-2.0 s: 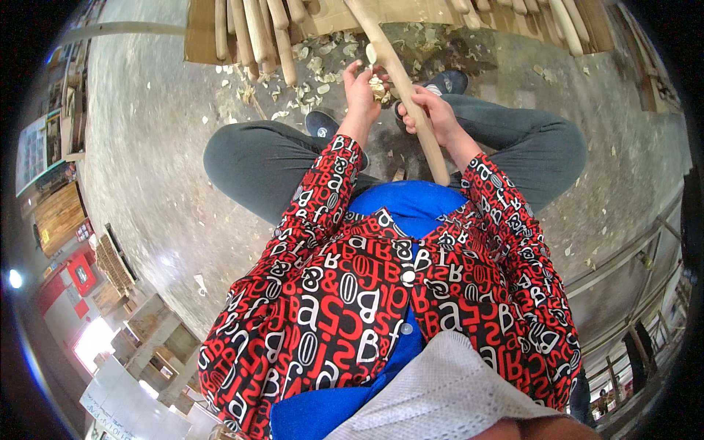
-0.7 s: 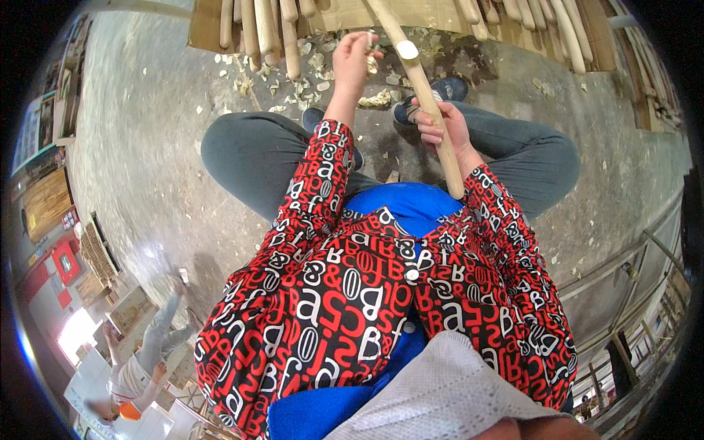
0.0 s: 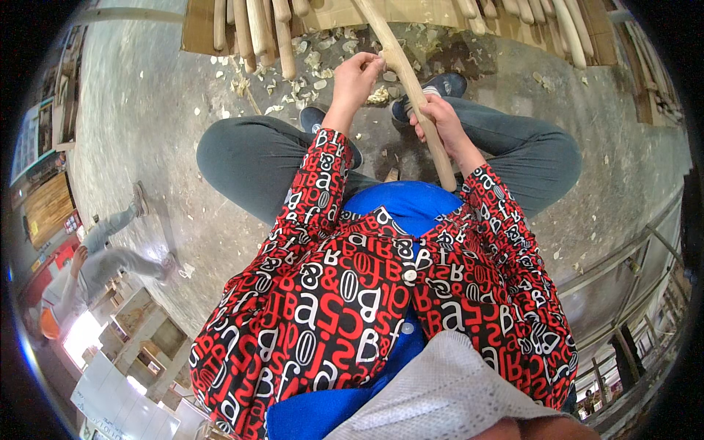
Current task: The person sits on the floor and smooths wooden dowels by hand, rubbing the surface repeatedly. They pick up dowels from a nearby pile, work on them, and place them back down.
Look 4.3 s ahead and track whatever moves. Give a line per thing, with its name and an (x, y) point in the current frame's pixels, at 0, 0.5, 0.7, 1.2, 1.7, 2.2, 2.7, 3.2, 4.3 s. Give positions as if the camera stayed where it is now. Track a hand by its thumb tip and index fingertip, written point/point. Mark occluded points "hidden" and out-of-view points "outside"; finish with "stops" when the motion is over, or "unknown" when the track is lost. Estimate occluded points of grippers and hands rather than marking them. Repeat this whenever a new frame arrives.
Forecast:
left hand: (381, 61)/(378, 60) (394, 66)/(387, 64) (399, 69)/(386, 59) (398, 62)/(388, 61) (397, 62)/(388, 64) (397, 63)/(388, 65) (395, 63)/(387, 65) stops

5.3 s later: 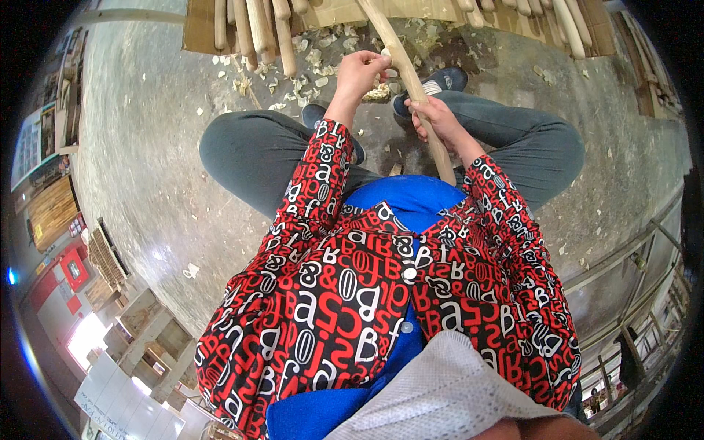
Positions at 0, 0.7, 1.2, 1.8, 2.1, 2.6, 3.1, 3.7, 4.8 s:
wooden dowel with side socket: (407, 73) (405, 72) (404, 71) outside hidden hidden hidden hidden hidden
wooden dowel with side socket: hidden hidden hidden outside outside outside outside outside (438, 37)
handful of tape scraps: hidden hidden (379, 76) (339, 63) (293, 74) (314, 79) (337, 78) (373, 73) hidden
left hand: (389, 57)/(386, 61) (381, 61)/(378, 64) (373, 55)/(383, 54) (320, 32)/(329, 38) (271, 49)/(273, 51) (277, 45)/(291, 49) (303, 41)/(312, 44) (355, 47)/(356, 41) (415, 38)/(409, 33)
right hand: (411, 102)/(405, 104) (407, 105)/(409, 106) (415, 103)/(405, 113) (495, 65)/(498, 65) unknown

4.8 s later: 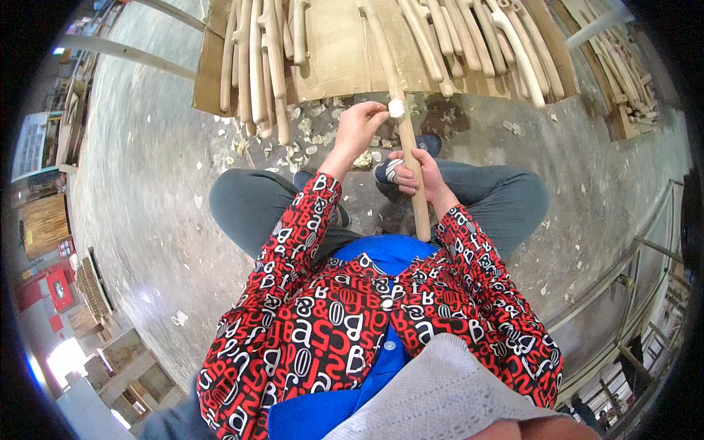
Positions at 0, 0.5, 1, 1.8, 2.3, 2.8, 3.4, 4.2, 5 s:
wooden dowel with side socket: (400, 115) (406, 120) (405, 118) (397, 123) (391, 127) (385, 126) (390, 120) (334, 106) (383, 122)
handful of tape scraps: hidden hidden hidden hidden hidden (375, 144) (386, 144) (363, 135) (381, 144)
left hand: (388, 113)/(384, 108) (392, 111)/(384, 105) (394, 110)/(385, 118) (367, 123)/(368, 123) (383, 125)/(379, 121) (372, 126)/(377, 130) (382, 121)/(385, 126) (349, 113)/(355, 118) (380, 123)/(381, 127)
right hand: (413, 147)/(391, 155) (407, 152)/(388, 159) (403, 155)/(386, 162) (401, 152)/(394, 158) (389, 160)/(390, 162) (391, 159)/(392, 163) (393, 160)/(396, 163) (382, 150)/(389, 141) (393, 173)/(395, 176)

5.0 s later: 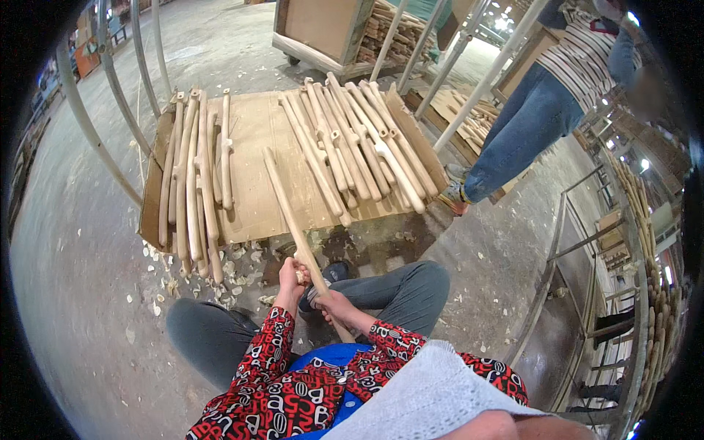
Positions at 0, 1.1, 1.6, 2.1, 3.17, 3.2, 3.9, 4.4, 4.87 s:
left hand: (297, 258)/(299, 262) (295, 256)/(299, 261) (295, 258)/(299, 260) (295, 256)/(301, 258) (298, 255)/(295, 255) (302, 256)/(299, 256) (301, 256)/(300, 255) (298, 257)/(295, 258) (293, 244)/(297, 250)

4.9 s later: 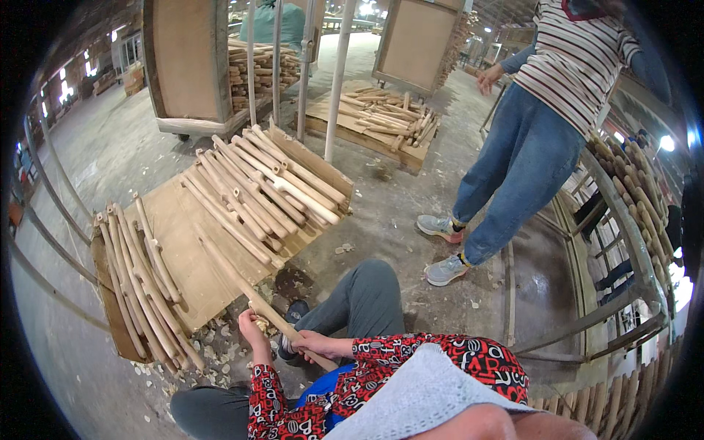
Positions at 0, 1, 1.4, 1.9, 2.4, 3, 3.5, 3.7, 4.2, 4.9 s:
wooden dowel with side socket: (260, 304) (270, 294) (275, 296) (275, 299) (275, 293) (277, 298) stops
left hand: (244, 308)/(250, 311) (264, 298)/(262, 300) (269, 289)/(265, 289) (272, 296)/(269, 291) (258, 287)/(255, 286) (274, 291)/(272, 286) (274, 288)/(271, 285) (253, 289)/(251, 286) (272, 292)/(271, 288) (258, 292)/(258, 293)
right hand: (289, 342)/(293, 343) (304, 328)/(302, 341) (309, 322)/(310, 340) (312, 324)/(310, 343) (313, 325)/(311, 344) (313, 324)/(307, 345) (314, 326)/(309, 343) (309, 327)/(303, 346) (314, 326)/(309, 346) (311, 339)/(318, 340)

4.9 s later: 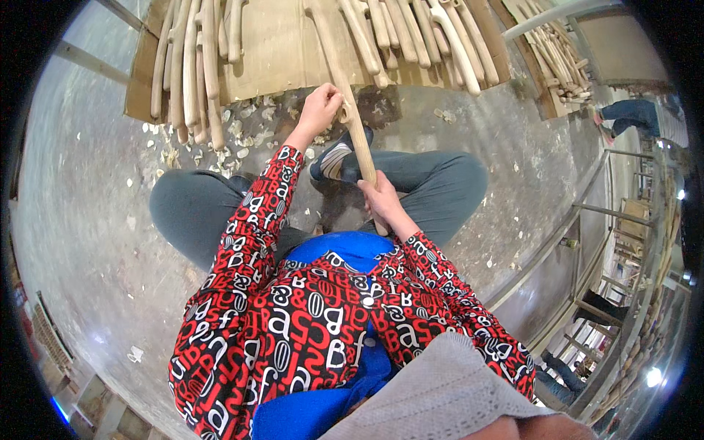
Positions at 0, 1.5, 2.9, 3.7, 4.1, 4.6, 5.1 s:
wooden dowel with side socket: hidden hidden (356, 82) (354, 81) (448, 0) outside outside
wooden dowel with taped socket: (235, 22) (235, 22) (235, 22) (235, 22) (235, 22) outside (249, 14)
handful of tape scraps: hidden hidden hidden (317, 116) (285, 109) (282, 111) (280, 113)
left hand: (341, 94)/(339, 96) (297, 106)/(297, 112) (300, 104)/(305, 112) (305, 87)/(314, 94) (257, 90)/(272, 94) stops
right hand: (360, 180)/(365, 183) (270, 52)/(271, 51) (391, 143)/(365, 156) (373, 161)/(373, 154) (449, 48)/(459, 41) (234, 54)/(241, 29) (329, 72)/(308, 86)

